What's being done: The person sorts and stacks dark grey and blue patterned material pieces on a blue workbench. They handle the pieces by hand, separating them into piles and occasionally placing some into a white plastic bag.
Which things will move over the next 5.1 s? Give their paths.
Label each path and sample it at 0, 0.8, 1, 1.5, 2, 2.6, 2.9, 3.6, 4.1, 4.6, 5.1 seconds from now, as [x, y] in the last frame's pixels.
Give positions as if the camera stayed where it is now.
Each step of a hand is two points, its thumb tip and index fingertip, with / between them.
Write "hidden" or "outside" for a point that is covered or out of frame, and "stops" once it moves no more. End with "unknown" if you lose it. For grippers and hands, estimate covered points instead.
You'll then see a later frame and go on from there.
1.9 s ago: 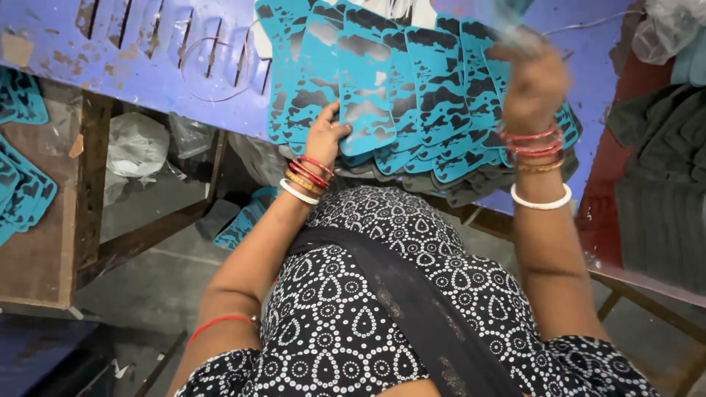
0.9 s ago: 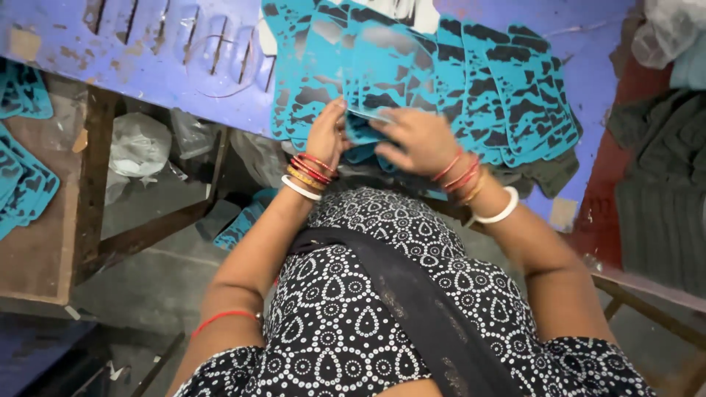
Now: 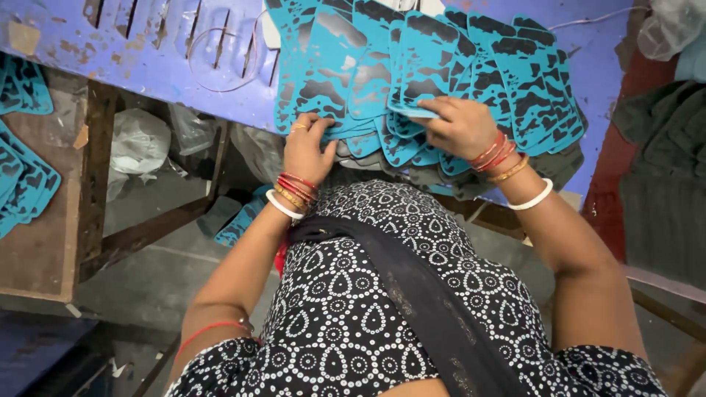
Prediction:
stack of blue patterned pieces: hidden hidden hidden hidden [373, 120] [382, 115] [383, 105] [383, 111] [384, 111] [364, 106] [345, 97]
blue patterned piece: [329, 72] [345, 63] [345, 72] [495, 17] hidden hidden hidden hidden hidden hidden hidden
blue patterned piece: hidden hidden hidden hidden hidden [568, 67] [524, 90] hidden hidden hidden hidden
blue patterned piece: hidden hidden hidden hidden hidden hidden hidden hidden [557, 62] [520, 96] hidden
blue patterned piece: hidden hidden hidden hidden hidden hidden hidden hidden hidden [425, 85] [435, 66]
left hand: [335, 142]/[331, 122] [297, 140]/[287, 124] [293, 133]/[288, 120] [307, 133]/[312, 121] [371, 141]/[373, 122] [384, 126]/[383, 111] [390, 127]/[386, 112] [385, 119]/[380, 106] [386, 118]/[382, 105] [362, 117]/[348, 101] [346, 104]/[333, 88]
right hand: [429, 132]/[419, 122] [331, 135]/[316, 112] [328, 153]/[315, 124] outside/[573, 0] [430, 183]/[420, 183] [566, 84]/[575, 73] [405, 126]/[412, 119] [555, 85]/[557, 82] [578, 81]/[583, 72] [431, 98]/[443, 87] [449, 82]/[461, 63]

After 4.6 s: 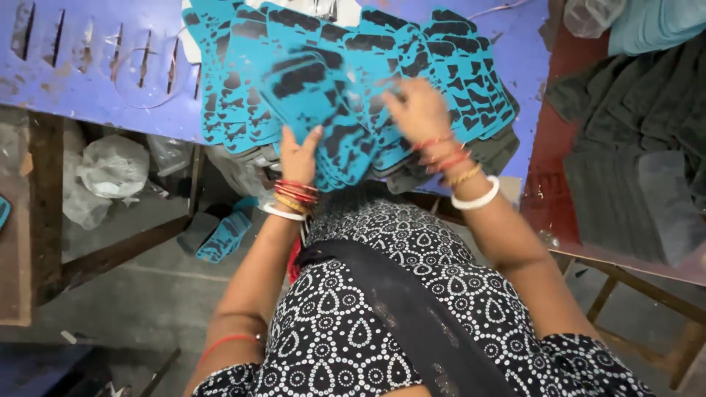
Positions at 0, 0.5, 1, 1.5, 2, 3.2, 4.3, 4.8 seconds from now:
stack of blue patterned pieces: [320, 116] [301, 109] [301, 108] [345, 114] [357, 118] [357, 108] [292, 108] [240, 135]
blue patterned piece: [375, 88] [382, 68] [449, 40] [438, 73] hidden hidden hidden hidden
blue patterned piece: hidden hidden hidden hidden [543, 25] [458, 81] hidden hidden
left hand: [319, 128]/[303, 113] [302, 117]/[287, 102] [303, 115]/[289, 99] [349, 125]/[346, 117] [362, 129]/[362, 124] [359, 121]/[358, 118] [294, 120]/[285, 114] [237, 147]/[234, 137]
right hand: [383, 100]/[394, 88] [398, 82]/[408, 62] [471, 56]/[488, 6] [399, 109]/[415, 85] [554, 47]/[556, 24] [366, 140]/[371, 121] [399, 96]/[398, 89] [370, 108]/[360, 88]

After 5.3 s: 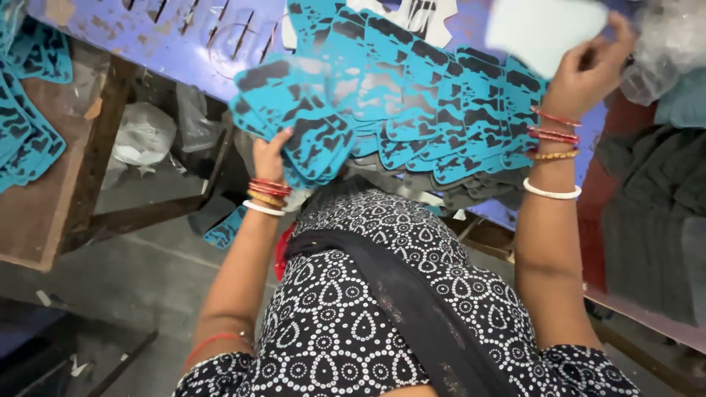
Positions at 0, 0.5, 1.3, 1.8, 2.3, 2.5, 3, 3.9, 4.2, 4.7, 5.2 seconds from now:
stack of blue patterned pieces: [292, 116] [277, 127] [267, 128] [275, 126] [304, 114] [308, 104] [409, 113] [467, 127] [458, 137] [455, 129] [464, 109]
blue patterned piece: [543, 31] [518, 121] hidden hidden hidden hidden hidden hidden hidden hidden hidden
blue patterned piece: hidden hidden [373, 74] [405, 11] hidden hidden hidden hidden hidden hidden hidden
left hand: [290, 131]/[288, 117] [274, 137]/[269, 123] [261, 142]/[255, 122] [267, 142]/[266, 123] [302, 132]/[301, 113] [305, 128]/[301, 100] [386, 138]/[387, 125] [466, 155]/[508, 111] [424, 144]/[425, 99] [419, 128]/[429, 87] [430, 125]/[436, 96]
right hand: [587, 44]/[607, 17] [381, 131]/[374, 117] [360, 140]/[351, 124] [450, 4]/[448, 4] [390, 158]/[384, 122] [411, 140]/[401, 117] [433, 190]/[423, 161] [486, 150]/[487, 118] [488, 159]/[498, 125] [489, 148]/[521, 103] [478, 117]/[499, 82]

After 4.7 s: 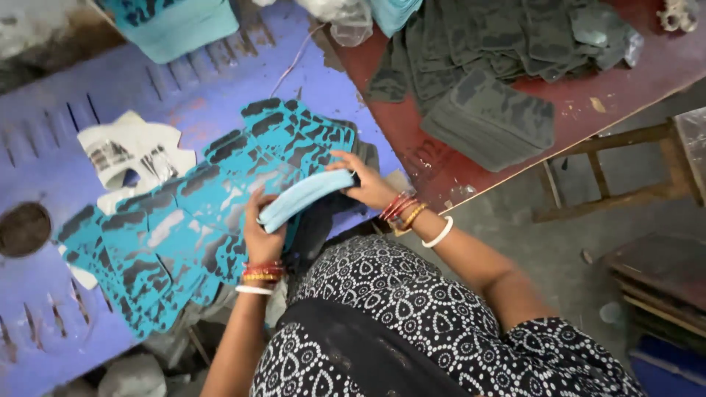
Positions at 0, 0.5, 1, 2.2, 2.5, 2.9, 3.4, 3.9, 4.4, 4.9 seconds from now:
stack of blue patterned pieces: [308, 198] [286, 192] [303, 193] [378, 219] [353, 200] [350, 216] [432, 201] [407, 111] [398, 69] outside
blue patterned piece: hidden hidden hidden hidden hidden hidden hidden hidden outside [261, 39]
left hand: [285, 216]/[263, 188] [292, 207]/[277, 185] [302, 206]/[283, 189] [349, 246]/[357, 219] [332, 221]/[329, 198] [315, 229]/[310, 206] [391, 195]/[393, 153] [273, 5]/outside outside [216, 34]/[211, 25]
right hand: [344, 191]/[334, 147] [301, 193]/[289, 165] [334, 118]/[340, 115] [420, 218]/[429, 163] [387, 199]/[393, 154] [398, 212]/[393, 189] [465, 227]/[472, 198] [447, 136]/[445, 110] [433, 104]/[440, 78] [453, 21]/outside

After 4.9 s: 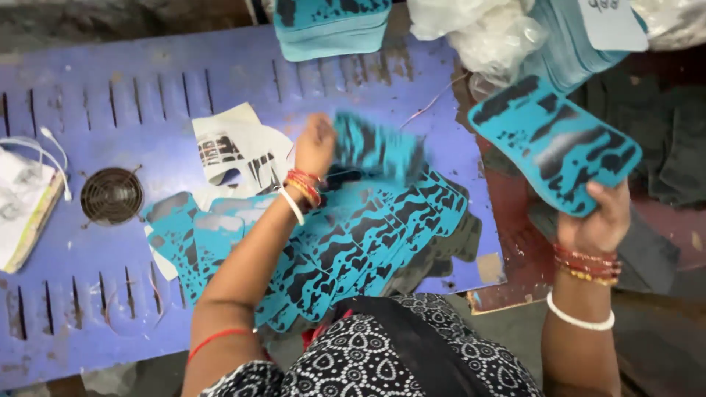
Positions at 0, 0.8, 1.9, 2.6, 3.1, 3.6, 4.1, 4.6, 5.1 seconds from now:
stack of blue patterned pieces: [555, 143] outside outside stops
crumpled white plastic bag: [494, 42] [494, 42] [494, 42] [494, 42] [494, 42] [456, 1] [374, 64] [358, 78] outside
large white plastic bag bundle: [452, 15] [452, 15] outside [295, 128] [315, 138] [268, 112] [293, 96] [338, 25] outside
blue patterned piece: [377, 149] [400, 187] [400, 187] hidden hidden hidden hidden hidden hidden
left hand: [330, 130]/[326, 121] outside [324, 78]/[310, 49] [333, 167]/[332, 144] [318, 203]/[319, 179] [326, 213]/[332, 189] [371, 189]/[379, 161] [322, 151]/[326, 113] [282, 166]/[281, 157]
right hand: [592, 185]/[602, 151] outside outside [421, 105]/[455, 50] [392, 156]/[389, 144] [446, 51]/outside [373, 164]/[381, 117] [403, 80]/[404, 52] outside

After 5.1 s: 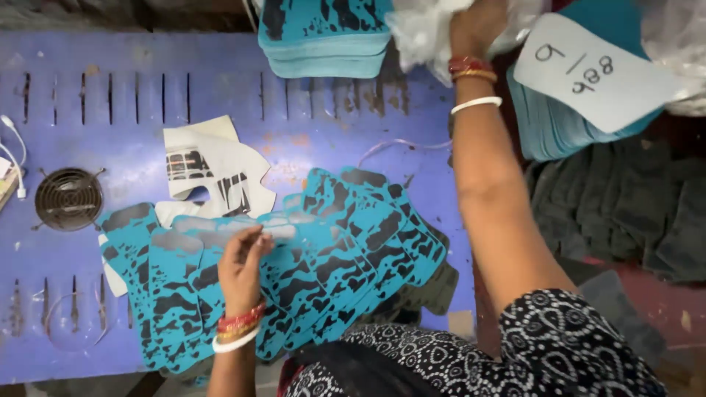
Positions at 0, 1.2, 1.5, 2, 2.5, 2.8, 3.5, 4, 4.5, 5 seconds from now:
crumpled white plastic bag: [436, 31] [421, 85] stops
large white plastic bag bundle: [430, 24] [394, 138] [394, 138] hidden hidden hidden hidden hidden hidden hidden
pale piece marked 9/488: [590, 72] [446, 183] hidden hidden hidden hidden hidden hidden hidden hidden
blue patterned piece: hidden hidden hidden hidden hidden hidden [264, 349] outside outside [353, 292]
left hand: [258, 241]/[257, 229] [279, 320]/[282, 311] [271, 350]/[274, 341] [304, 395]/[305, 383] outside outside/[221, 396] outside/[247, 386] [259, 367]/[245, 352] outside/[248, 394] outside
right hand: [447, 15]/[457, 5] [479, 135]/[480, 132] [616, 93]/[628, 91] [375, 254]/[374, 242] [349, 230]/[345, 223] [273, 385]/[254, 380] [288, 351]/[270, 350] outside [239, 393]/[237, 374] [368, 285]/[378, 256]

